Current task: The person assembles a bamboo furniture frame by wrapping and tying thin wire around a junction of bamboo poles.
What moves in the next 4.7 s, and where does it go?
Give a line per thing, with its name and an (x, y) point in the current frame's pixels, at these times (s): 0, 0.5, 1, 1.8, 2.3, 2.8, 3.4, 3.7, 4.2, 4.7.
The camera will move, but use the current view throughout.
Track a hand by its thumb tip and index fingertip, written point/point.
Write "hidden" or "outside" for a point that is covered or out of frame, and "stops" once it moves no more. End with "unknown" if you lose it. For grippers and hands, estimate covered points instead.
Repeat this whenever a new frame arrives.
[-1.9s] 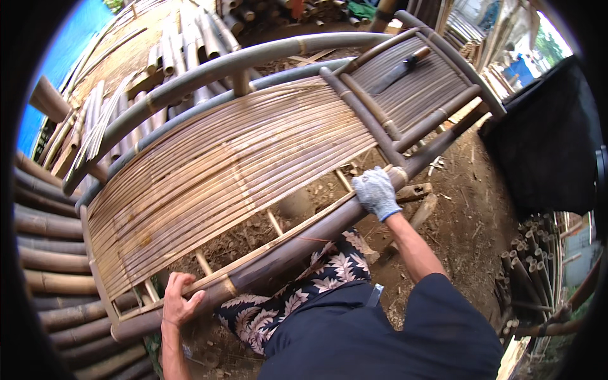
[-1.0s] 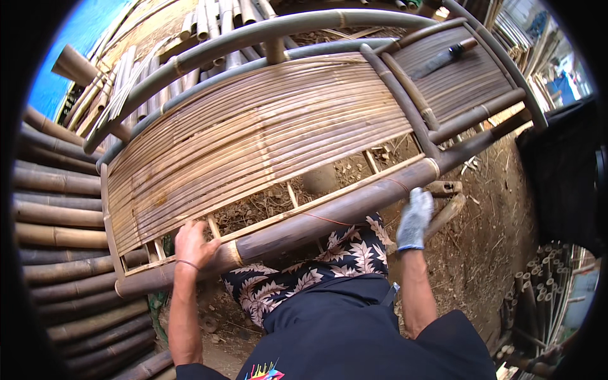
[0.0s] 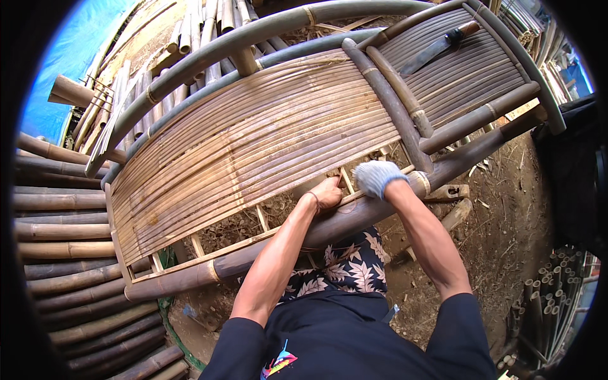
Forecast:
thin copper-colored wire: (342, 175) (348, 195) (438, 231) (371, 208) (375, 198) (376, 220) (383, 200) stops
thin copper-colored wire: (307, 245) (307, 245) (307, 245) (307, 245) (307, 245) (307, 245) (298, 254) (309, 251) (276, 210) (259, 240)
left hand: (339, 196)/(347, 190) (341, 194)/(340, 195) (349, 191)/(347, 194) (349, 203)/(344, 190) (350, 205)/(351, 206) (348, 205)/(346, 205) (346, 273)/(344, 266) (269, 234)/(270, 225) (281, 226)/(283, 221) (258, 244)/(263, 243)
right hand: (365, 180)/(366, 181) (364, 182)/(356, 176) (512, 274)/(509, 266) (370, 231)/(376, 231) (413, 187)/(419, 199) (401, 243)/(407, 247) (444, 236)/(474, 208) (396, 261)/(389, 251) (294, 219)/(297, 218) (280, 253)/(276, 243)

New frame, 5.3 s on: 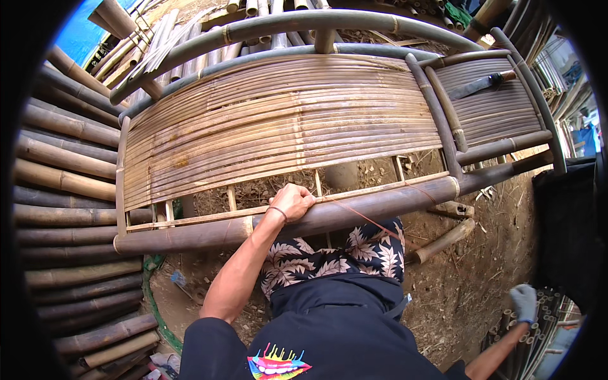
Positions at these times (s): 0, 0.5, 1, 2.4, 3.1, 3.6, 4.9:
thin copper-colored wire: (380, 226) (340, 217) (334, 220) hidden (355, 210) stops
thin copper-colored wire: hidden (227, 234) (227, 234) (294, 266) (275, 202) (261, 175) (271, 250)
left hand: (311, 199)/(307, 200) (315, 202)/(313, 200) (319, 205)/(318, 205) (296, 281)/(301, 249) (223, 202)/(223, 197) (223, 201)/(223, 193) (336, 301)/(329, 295)
right hand: (511, 286)/(517, 282) (346, 235)/(348, 236) (347, 240)/(347, 236) (287, 277)/(282, 265) (360, 189)/(360, 190) (338, 136)/(344, 138) (323, 206)/(322, 222)

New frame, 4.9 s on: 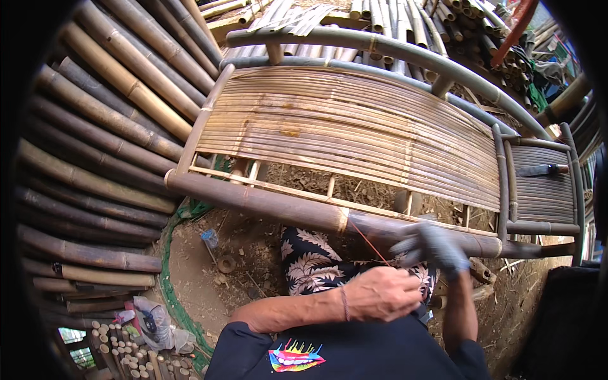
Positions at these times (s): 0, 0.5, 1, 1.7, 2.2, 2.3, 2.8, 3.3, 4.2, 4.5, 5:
thin copper-colored wire: (369, 243) (343, 233) (345, 203) (339, 215) (343, 221) stops
thin copper-colored wire: (246, 196) hidden hidden hidden (258, 205) (270, 212) (269, 214) (370, 256) (289, 222) (293, 158) (279, 176)
left hand: (412, 303)/(406, 297) (325, 191)/(316, 199) (332, 204)/(329, 200) (335, 205)/(333, 209) (264, 225)/(257, 222) (298, 251)/(291, 242) (287, 262)/(294, 266) (384, 283)/(383, 278) (212, 139)/(192, 126) (249, 177)/(249, 170) (266, 181)/(269, 185)
right hand: (421, 223)/(410, 237) (362, 177)/(360, 173) (358, 186)/(362, 200) (342, 230)/(346, 230) (427, 210)/(432, 199) (420, 188)/(441, 150) (338, 242)/(346, 239) (368, 237)/(364, 235) (308, 127)/(309, 128) (410, 125)/(412, 128) (283, 185)/(288, 187)

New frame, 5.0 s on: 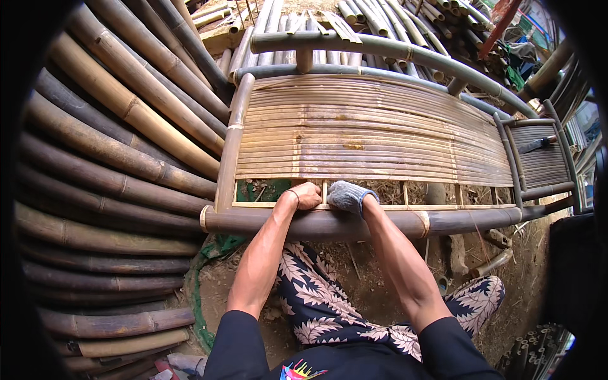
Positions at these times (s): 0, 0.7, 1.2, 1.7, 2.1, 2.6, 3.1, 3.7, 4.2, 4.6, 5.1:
long thin bamboo slat: hidden hidden hidden hidden (427, 179) (417, 200) (426, 202) (423, 194) stops
thin copper-colored wire: (323, 195) (449, 238) (273, 230) (271, 235) (283, 231) (297, 226) (310, 222) (383, 234) (397, 178) (309, 220) (312, 230)
left hand: (315, 203)/(317, 206) (374, 259)/(368, 247) (242, 235)/(239, 256) (213, 237)/(216, 258) (276, 175)/(275, 172) (280, 194)/(277, 198) (287, 183)/(279, 186) (354, 244)/(357, 239) (268, 208)/(268, 204) (309, 198)/(305, 190) (329, 167)/(331, 172)
right hand: (331, 203)/(335, 204) (516, 213)/(516, 210) (312, 232)/(317, 225) (325, 236)/(325, 210) (442, 182)/(442, 182) (440, 202)/(441, 196) (437, 203)/(439, 190) (424, 252)/(421, 233) (534, 159)/(528, 154) (417, 182)/(420, 188) (366, 200)/(368, 199)

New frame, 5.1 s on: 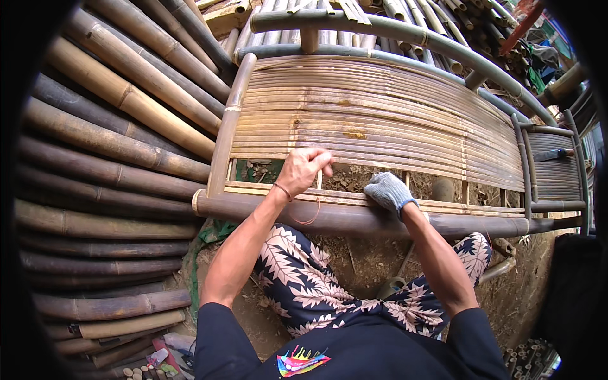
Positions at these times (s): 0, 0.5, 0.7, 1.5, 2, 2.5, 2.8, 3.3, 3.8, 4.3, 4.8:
thin copper-colored wire: (422, 225) (422, 225) (422, 225) (422, 225) (422, 225) (422, 225) (422, 225) (422, 225) (422, 225) (416, 241) (433, 233)
thin copper-colored wire: (309, 220) (304, 219) (304, 215) (403, 234) (324, 192) (320, 183) (393, 230) (350, 221) (339, 216) (327, 212) (327, 212)
left hand: (329, 156)/(332, 162) (312, 182)/(311, 180) (308, 177)/(305, 179) (314, 187)/(310, 188) (314, 189)/(313, 187) (317, 191)/(316, 192) (322, 193)/(320, 194) (310, 190)/(312, 176) (403, 204)/(407, 205) (404, 206)/(397, 203) (447, 181)/(447, 190)
right hand: (369, 192)/(372, 191) (328, 189)/(325, 187) (328, 186)/(330, 184) (516, 252)/(523, 244) (330, 194)/(339, 194) (334, 155)/(337, 172) (312, 222)/(318, 219) (384, 250)/(377, 248) (488, 299)/(500, 288) (397, 266)/(393, 259) (395, 257)/(389, 254)

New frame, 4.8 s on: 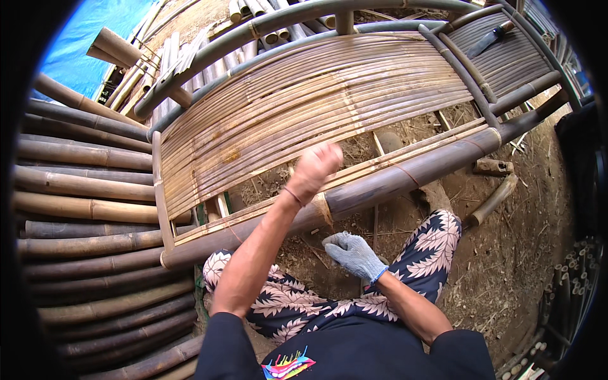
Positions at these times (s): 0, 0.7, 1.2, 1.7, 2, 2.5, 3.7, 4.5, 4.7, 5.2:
thin copper-colored wire: (408, 175) (408, 175) (408, 175) (408, 175) (408, 175) (408, 175) (408, 175) (416, 139) (367, 148) (386, 153)
thin copper-colored wire: (327, 215) (351, 219) (295, 209) (305, 189) (426, 218) (312, 191) (343, 226) (330, 217) stops
left hand: (325, 150)/(330, 159) (327, 142)/(343, 138) (289, 187)/(294, 183) (293, 177)/(299, 181) (300, 189)/(298, 198) (303, 191)/(301, 187) (301, 192)/(299, 185) (360, 138)/(365, 135) (360, 156)/(364, 155) (385, 148)/(386, 151)
right hand: (328, 247)/(327, 244) (386, 238)/(384, 231) (329, 168)/(332, 170) (329, 206)/(331, 199) (539, 252)/(535, 260) (313, 190)/(326, 185) (369, 233)/(366, 233) (485, 135)/(482, 139) (405, 139)/(409, 138) (399, 161)/(393, 156)

